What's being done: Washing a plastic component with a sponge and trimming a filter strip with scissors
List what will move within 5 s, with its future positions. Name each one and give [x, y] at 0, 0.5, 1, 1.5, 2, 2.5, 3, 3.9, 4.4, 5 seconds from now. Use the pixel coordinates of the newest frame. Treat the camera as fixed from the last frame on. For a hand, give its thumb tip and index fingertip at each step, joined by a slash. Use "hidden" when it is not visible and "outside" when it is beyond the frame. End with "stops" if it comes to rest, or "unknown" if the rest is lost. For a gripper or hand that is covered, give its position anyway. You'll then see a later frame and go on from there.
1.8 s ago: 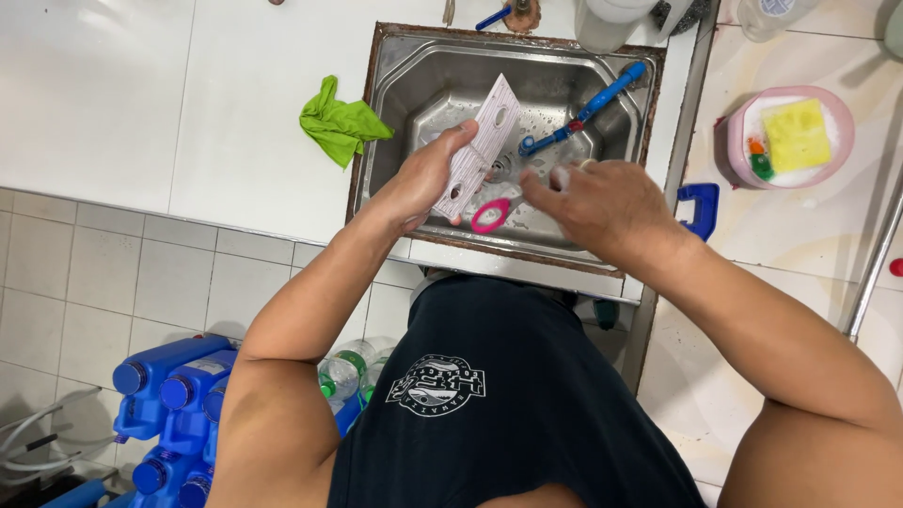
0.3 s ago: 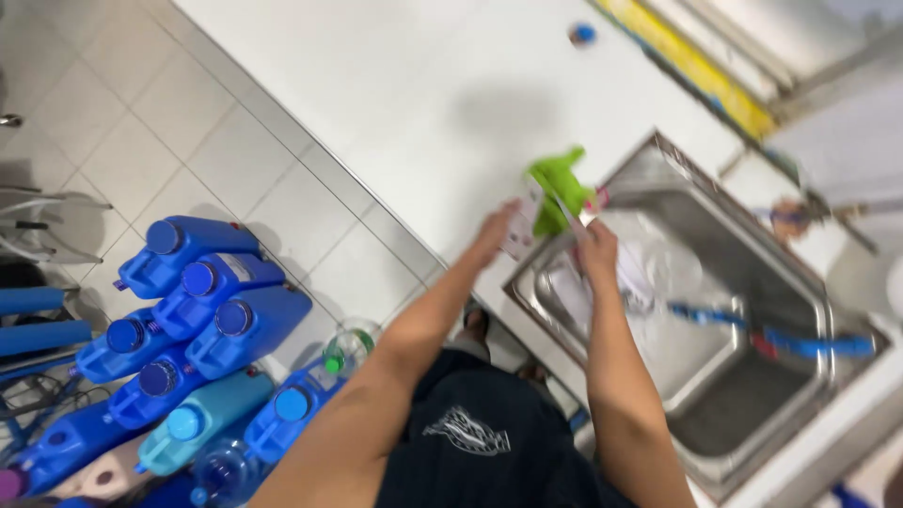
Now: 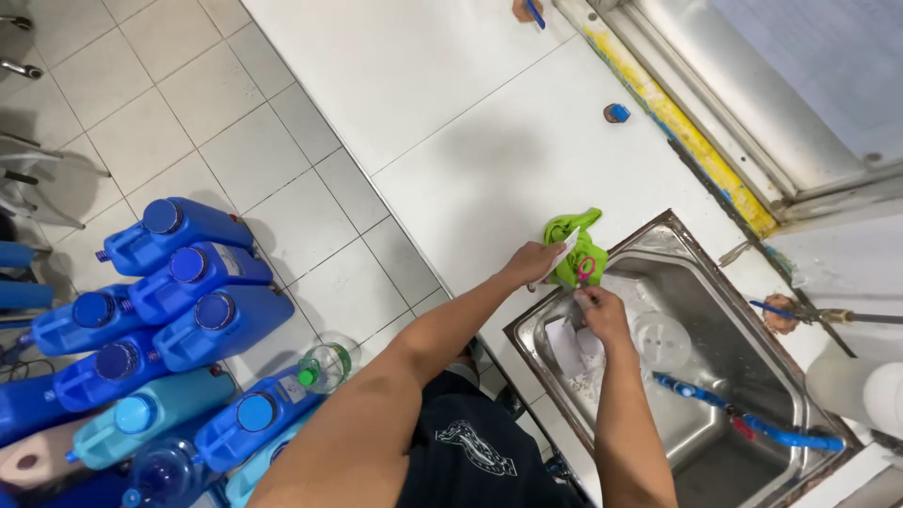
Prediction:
white slotted plastic filter strip: [556, 257] [626, 292] [702, 454] [679, 387] [528, 252] [474, 251] [491, 254] [494, 252] [492, 281] [499, 306]
pink-handled scissors: [583, 286] [622, 319] [674, 338] [723, 421] [628, 302] [536, 294] [529, 310] [507, 303] [504, 314] [511, 309]
lime green cloth: [576, 251] [585, 329] [688, 502] [669, 440] [569, 333] [501, 275] [512, 271] stops
left hand: [568, 245]/[553, 275] [641, 284]/[609, 305] [734, 452]/[687, 448] [688, 375]/[681, 369] [532, 240]/[542, 240] [472, 236]/[481, 245] [492, 247]/[489, 255] [498, 247]/[492, 254] [503, 269]/[492, 275] [517, 298]/[501, 304]
right hand: [577, 295]/[574, 298] [614, 322]/[608, 334] [687, 350]/[670, 352] [731, 420]/[713, 412] [627, 296]/[617, 303] [529, 293]/[525, 293] [529, 313]/[527, 316] [504, 304]/[499, 311] [503, 316]/[499, 322] [510, 311]/[503, 314]

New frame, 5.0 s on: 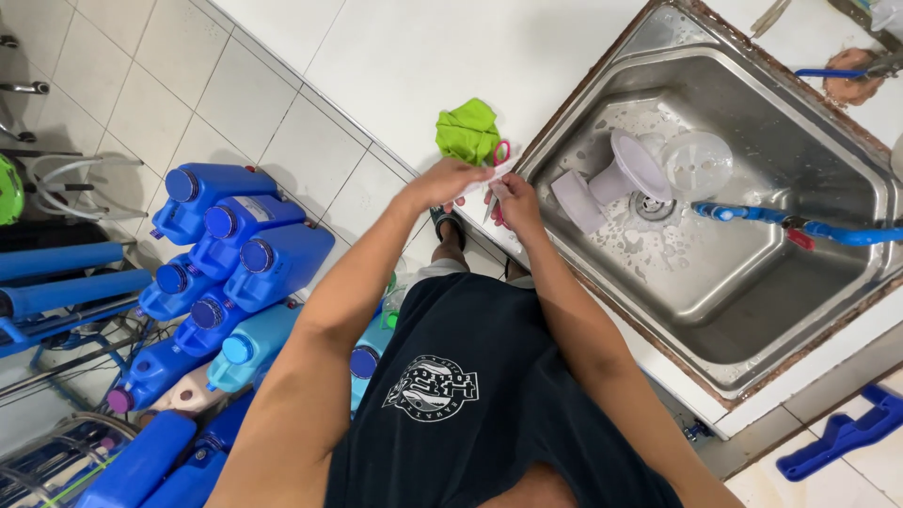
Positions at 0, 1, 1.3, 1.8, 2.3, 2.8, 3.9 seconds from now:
white slotted plastic filter strip: [480, 178] [461, 131] [491, 185] [459, 113] [471, 117] [484, 122] [474, 129]
pink-handled scissors: [497, 178] [509, 163] [521, 152] [514, 165] [506, 157] [502, 160] [496, 167]
lime green cloth: [468, 133] [475, 142] [477, 145] [493, 150] [477, 153] [479, 162] [489, 151]
left hand: [493, 163]/[486, 175] [463, 115]/[478, 133] [497, 175]/[499, 187] [447, 99]/[471, 110] [463, 106]/[472, 141] [474, 120]/[482, 146] [469, 120]/[475, 152]
right hand: [496, 181]/[490, 186] [503, 167]/[503, 174] [509, 162]/[501, 164] [507, 164]/[506, 170] [500, 164]/[506, 182] [500, 168]/[498, 181] [496, 180]/[502, 184]

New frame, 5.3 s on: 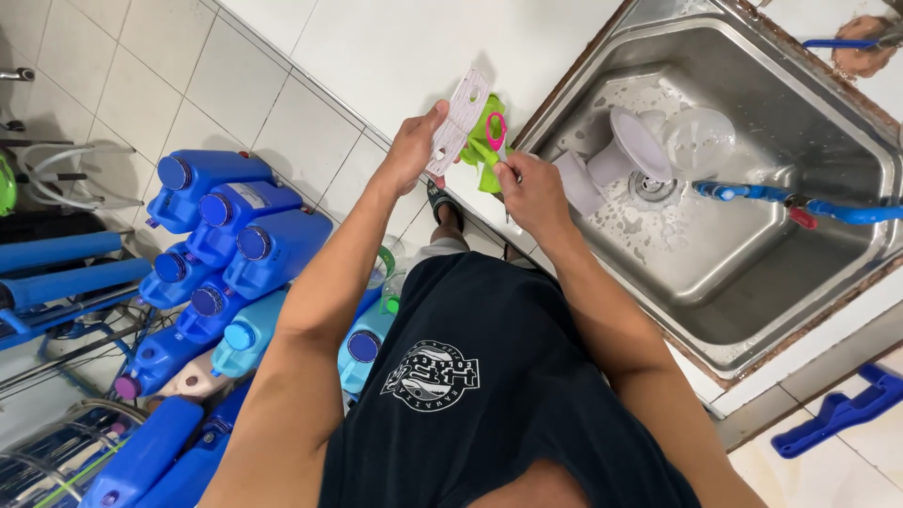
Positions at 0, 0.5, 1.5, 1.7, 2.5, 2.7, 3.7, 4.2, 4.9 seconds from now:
pink-handled scissors: [502, 157] [490, 162] [495, 154] [497, 155] [490, 163] [490, 162] [489, 169] [472, 164] [482, 165]
left hand: [449, 100]/[461, 138] [458, 112]/[465, 143] [455, 116]/[464, 144] [458, 117]/[464, 151] [458, 120]/[463, 155] [458, 120]/[464, 154] [446, 101]/[461, 134] [447, 94]/[470, 123] [450, 100]/[474, 117]
right hand: [499, 167]/[508, 181] [490, 168]/[500, 182] [491, 168]/[498, 181] [492, 167]/[502, 179] [490, 175]/[499, 182] [490, 176]/[498, 183] [487, 182]/[502, 194] [475, 174]/[493, 190] [481, 175]/[492, 196]

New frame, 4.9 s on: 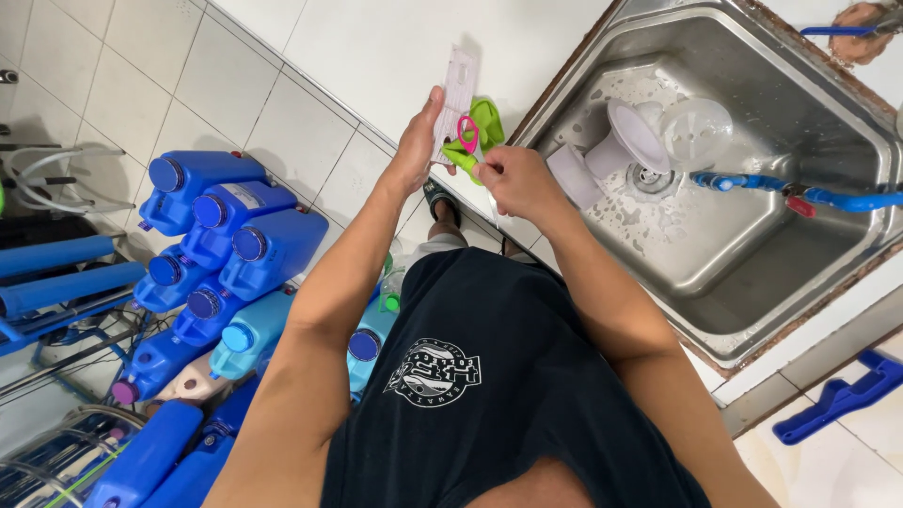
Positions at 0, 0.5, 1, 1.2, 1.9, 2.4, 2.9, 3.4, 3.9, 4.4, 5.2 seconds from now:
white slotted plastic filter strip: [454, 104] [448, 112] [450, 104] [452, 100] [458, 113] [465, 116] [454, 114] [460, 113] [465, 111] [473, 109] [474, 100]
left hand: [445, 94]/[470, 111] [461, 154]/[470, 124] [445, 96]/[473, 110] [438, 92]/[474, 121] [449, 102]/[479, 138] [454, 104]/[465, 118] [442, 101]/[459, 117] [445, 103]/[478, 132] [453, 105]/[485, 130] [454, 101]/[488, 130] [457, 90]/[493, 115]
right hand: [479, 170]/[491, 190] [484, 178]/[486, 190] [476, 171]/[487, 189] [474, 171]/[487, 191] [482, 172]/[499, 187] [477, 178]/[494, 187] [490, 178]/[499, 196] [479, 181]/[500, 198] [482, 177]/[498, 197] [485, 176]/[501, 192] [493, 171]/[511, 190]

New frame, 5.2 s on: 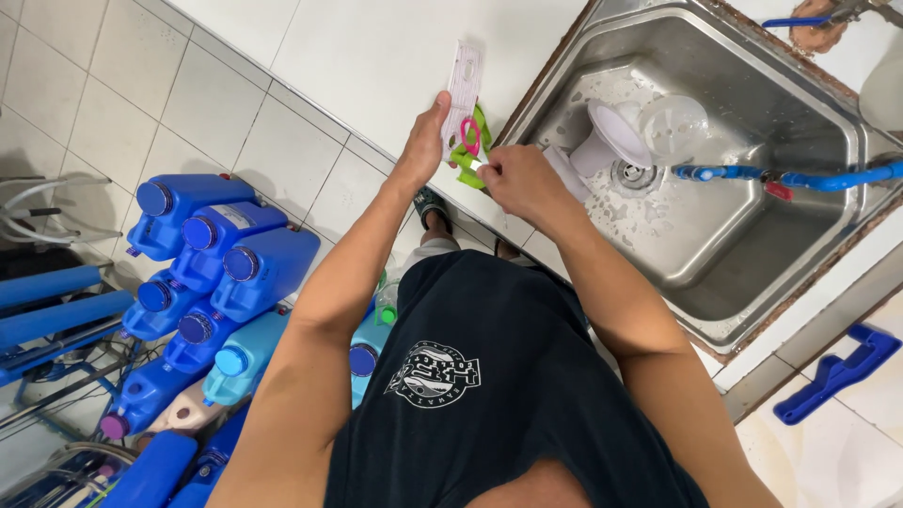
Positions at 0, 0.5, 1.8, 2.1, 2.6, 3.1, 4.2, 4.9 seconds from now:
white slotted plastic filter strip: [460, 100] [461, 98] [459, 103] [456, 107] [458, 112] [448, 106] [429, 96] [445, 106]
pink-handled scissors: [481, 159] [479, 159] [478, 161] [477, 158] [476, 159] [486, 157] [486, 157] [468, 146]
lime green cloth: [471, 145] [469, 145] [474, 145] [471, 150] [469, 150] [470, 151] [459, 143] [448, 142]
left hand: [443, 90]/[479, 115] [451, 97]/[474, 132] [444, 91]/[475, 131] [444, 90]/[470, 130] [451, 89]/[469, 120] [434, 92]/[456, 106] [412, 84]/[448, 97] [430, 95]/[461, 98]
right hand: [482, 169]/[501, 186] [484, 170]/[499, 184] [482, 167]/[496, 183] [481, 169]/[494, 177] [477, 170]/[490, 182] [485, 166]/[501, 181] [483, 164]/[498, 179] [463, 155]/[478, 178]

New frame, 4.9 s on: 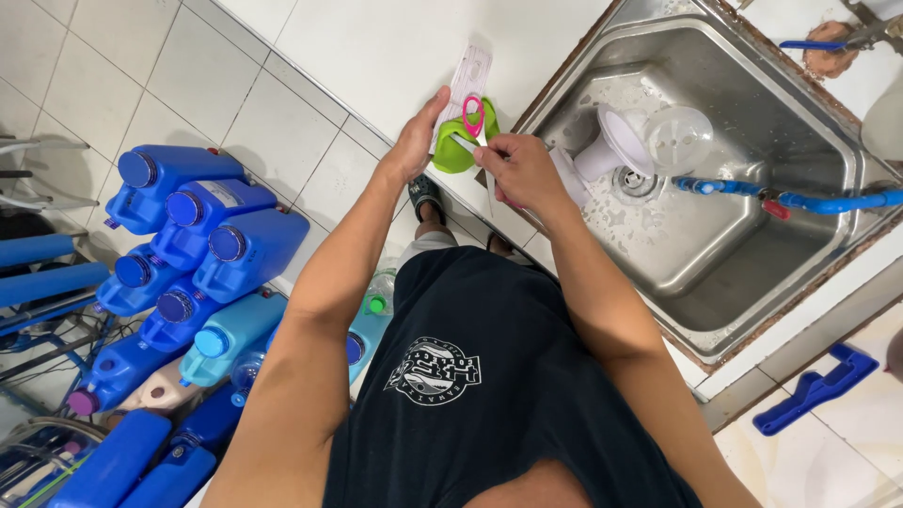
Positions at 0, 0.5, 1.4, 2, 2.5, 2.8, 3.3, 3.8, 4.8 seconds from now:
white slotted plastic filter strip: [460, 100] [465, 96] [476, 111] [483, 107] [481, 109] [469, 99] [477, 115] [474, 118] [465, 122]
pink-handled scissors: [483, 144] [484, 151] [479, 151] [487, 139] [499, 129] [499, 134] [494, 144] [485, 154] [492, 170]
left hand: [446, 88]/[476, 93] [452, 88]/[487, 98] [484, 87]/[486, 89] [487, 88]/[484, 90] [483, 81]/[479, 88] [454, 83]/[480, 87] [486, 94]/[485, 99] [477, 101]/[479, 105] [476, 127]/[476, 130]
right hand: [477, 153]/[490, 177] [478, 159]/[490, 185] [483, 157]/[495, 175] [488, 150]/[502, 165] [496, 137]/[507, 159] [497, 139]/[514, 167] [490, 159]/[493, 179] [482, 170]/[486, 188] [490, 177]/[491, 191]

